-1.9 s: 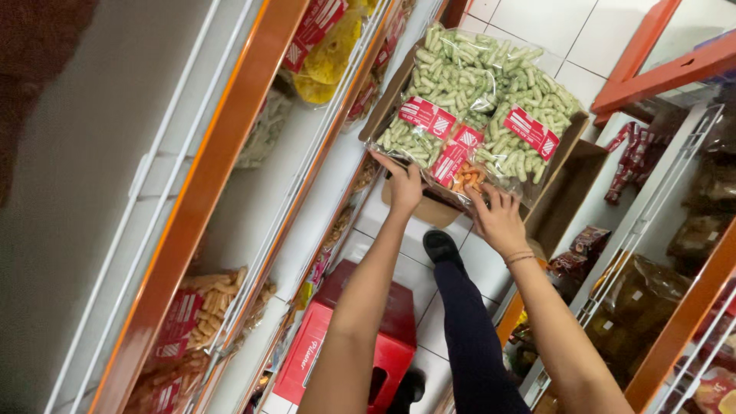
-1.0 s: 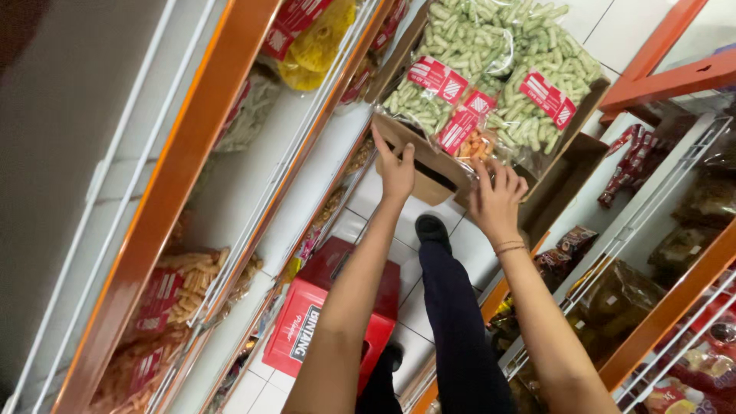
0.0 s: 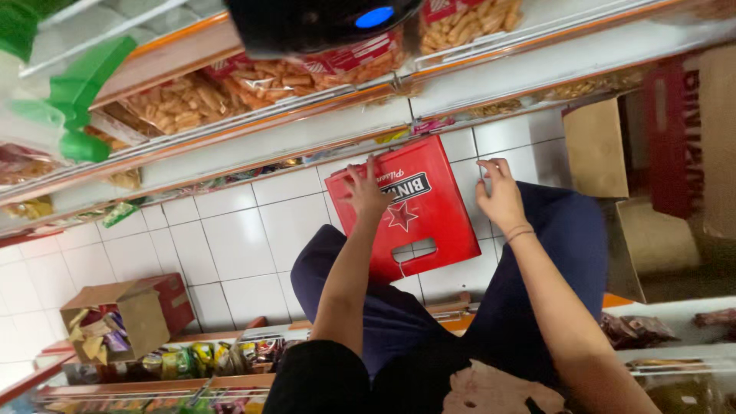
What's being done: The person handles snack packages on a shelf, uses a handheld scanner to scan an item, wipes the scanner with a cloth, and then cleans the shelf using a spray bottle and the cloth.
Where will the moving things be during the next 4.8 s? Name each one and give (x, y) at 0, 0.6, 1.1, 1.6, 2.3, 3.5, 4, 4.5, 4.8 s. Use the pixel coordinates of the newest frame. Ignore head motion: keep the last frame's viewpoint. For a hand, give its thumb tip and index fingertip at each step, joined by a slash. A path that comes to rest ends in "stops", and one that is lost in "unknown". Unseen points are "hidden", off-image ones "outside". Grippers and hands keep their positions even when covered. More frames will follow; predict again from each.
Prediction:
red Bintang crate: (403, 209) (433, 216) (466, 219) (472, 211) (464, 216) stops
black handheld barcode scanner: (322, 23) (322, 23) (322, 23) (322, 23) (322, 23) (560, 190) (565, 172) (641, 162) (613, 170)
checkered cloth: outside outside outside outside outside outside outside (536, 156) (509, 146)
left hand: (397, 200)/(366, 157) (410, 193)/(368, 168) (457, 205)/(420, 175) (459, 207)/(419, 177) (452, 98)/(349, 126) (357, 22)/outside outside (491, 254)/(475, 228) (287, 43)/(205, 4)
right hand: (480, 183)/(478, 164) (478, 175)/(472, 159) (488, 164)/(483, 148) (470, 154)/(464, 139) (488, 129)/(488, 112) (474, 167)/(509, 147) (487, 177)/(503, 152) (532, 177)/(544, 147) (536, 175)/(545, 144)

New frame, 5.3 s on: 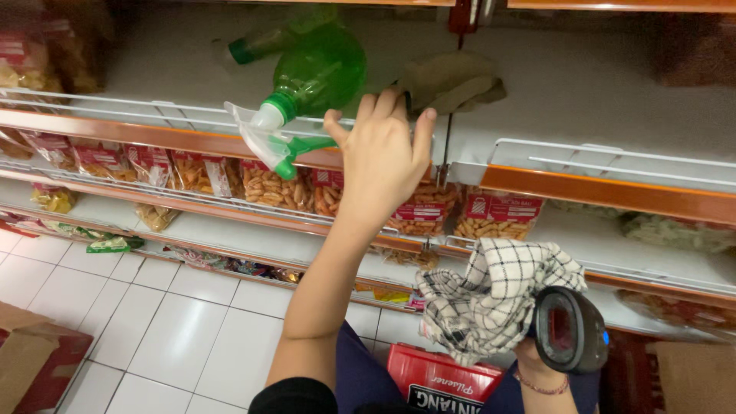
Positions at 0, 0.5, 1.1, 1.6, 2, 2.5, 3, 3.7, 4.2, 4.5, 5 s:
black handheld barcode scanner: (569, 330) (547, 322) (575, 296) (571, 259) (534, 253) (528, 262) (541, 266) outside outside outside outside
checkered cloth: (497, 297) (478, 292) (494, 290) (511, 309) (480, 292) (473, 298) (481, 316) outside outside outside outside
olive green cloth: (449, 83) (446, 82) (459, 170) (448, 256) (426, 266) (418, 276) (433, 275) (568, 386) outside outside outside
green spray bottle: (311, 78) (311, 78) (311, 78) (311, 78) (311, 78) (323, 85) (301, 161) (538, 354) outside (625, 400) (575, 320)
left hand: (428, 114)/(405, 123) (423, 102)/(398, 125) (466, 250)/(463, 232) (425, 361)/(433, 338) (309, 189)/(307, 169) (267, 158)/(288, 167) (131, 254)/(174, 197) (532, 344)/(541, 342) outside outside/(654, 393) (590, 338)/(595, 304)
right hand: (519, 318)/(524, 294) (508, 308)/(509, 281) (505, 298)/(503, 266) (459, 283)/(450, 252) (429, 277)/(417, 248) (433, 272)/(419, 242) (456, 284)/(435, 248) outside/(580, 381) outside outside outside

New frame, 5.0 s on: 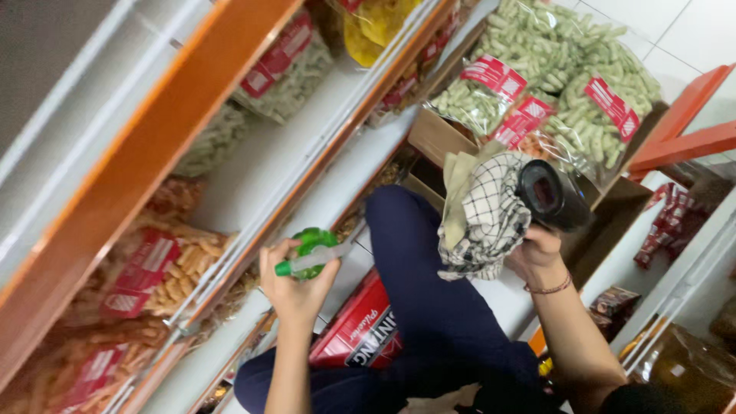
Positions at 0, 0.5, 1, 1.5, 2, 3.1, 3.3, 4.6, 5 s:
black handheld barcode scanner: (552, 198) (482, 164) (548, 176) (654, 109) (547, 100) (531, 109) (530, 106) (538, 137) (538, 137)
checkered cloth: (489, 215) (424, 189) (481, 199) (594, 112) (572, 73) (556, 67) (587, 75) (583, 91) (583, 91)
olive green cloth: (458, 193) (396, 174) (451, 174) (531, 112) (626, 39) (588, 37) stops
green spray bottle: (313, 253) (338, 227) (422, 200) (534, 191) (533, 158) (525, 163) (526, 161) (397, 295) (256, 385)
left hand: (332, 256)/(296, 242) (363, 248)/(314, 213) (448, 223)/(391, 138) (496, 112)/(504, 105) (536, 73)/(538, 66) (522, 104)/(510, 82) (521, 103)/(509, 84) (391, 278)/(328, 251) (163, 410)/(129, 406)
right hand: (520, 232)/(519, 187) (455, 200)/(457, 148) (519, 212)/(522, 163) (634, 128)/(667, 99) (581, 107)/(584, 82) (526, 128)/(557, 44) (526, 129)/(555, 43) (412, 324)/(366, 250) (281, 413)/(225, 354)

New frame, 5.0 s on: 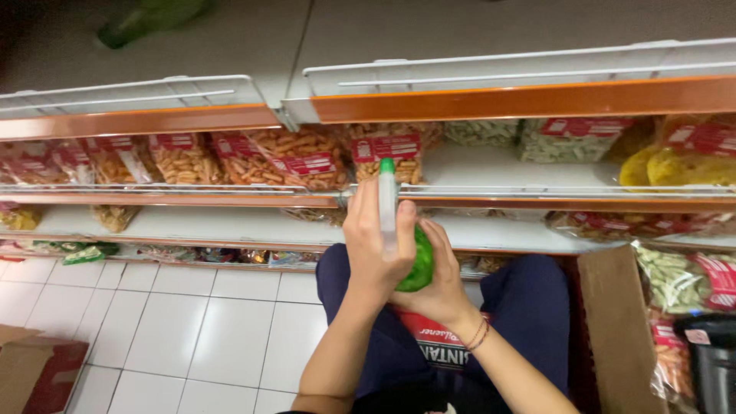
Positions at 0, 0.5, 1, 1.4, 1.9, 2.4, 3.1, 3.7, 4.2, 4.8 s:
green spray bottle: (408, 253) (382, 235) (497, 249) (642, 264) outside outside outside (523, 298) (440, 291) (453, 294)
left hand: (407, 201)/(395, 183) (381, 174)/(367, 165) (532, 188)/(503, 172) (724, 205)/(690, 182) outside outside outside (554, 257)/(534, 248) (446, 244)/(434, 241) (474, 254)/(459, 240)
right hand: (381, 288)/(415, 220) (364, 265)/(389, 200) (460, 268)/(509, 213) (576, 274)/(660, 231) (689, 283)/outside outside (658, 282)/outside (495, 320)/(532, 280) (426, 318)/(444, 268) (432, 315)/(463, 273)

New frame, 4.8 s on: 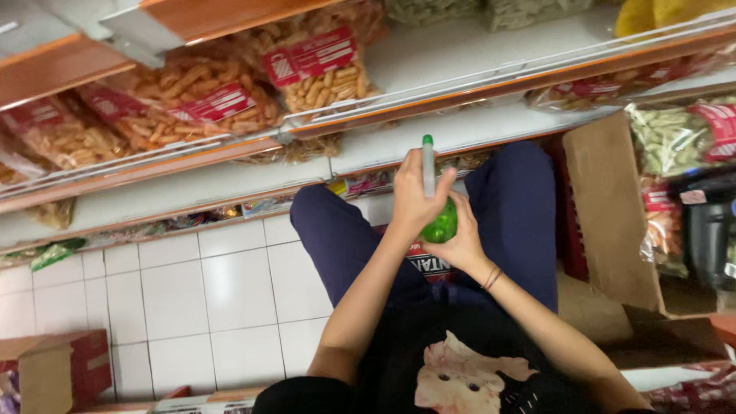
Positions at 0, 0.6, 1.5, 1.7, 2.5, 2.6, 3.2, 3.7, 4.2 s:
green spray bottle: (437, 216) (607, 206) outside outside outside outside outside outside outside
left hand: (453, 169)/(433, 155) (689, 174)/(662, 142) outside outside outside outside outside outside outside
right hand: (420, 240)/(445, 189) (549, 212)/(613, 188) (630, 203)/outside (670, 221)/outside outside outside outside outside outside

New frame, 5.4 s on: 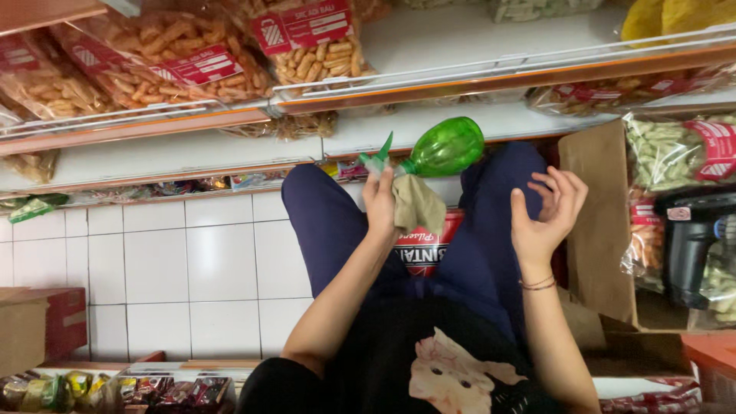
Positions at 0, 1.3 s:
olive green cloth: (417, 205) (438, 182)
green spray bottle: (440, 149) (415, 119)
left hand: (388, 168)/(394, 164) (410, 161)/(425, 153)
right hand: (516, 188)/(550, 166) (461, 201)/(472, 175)

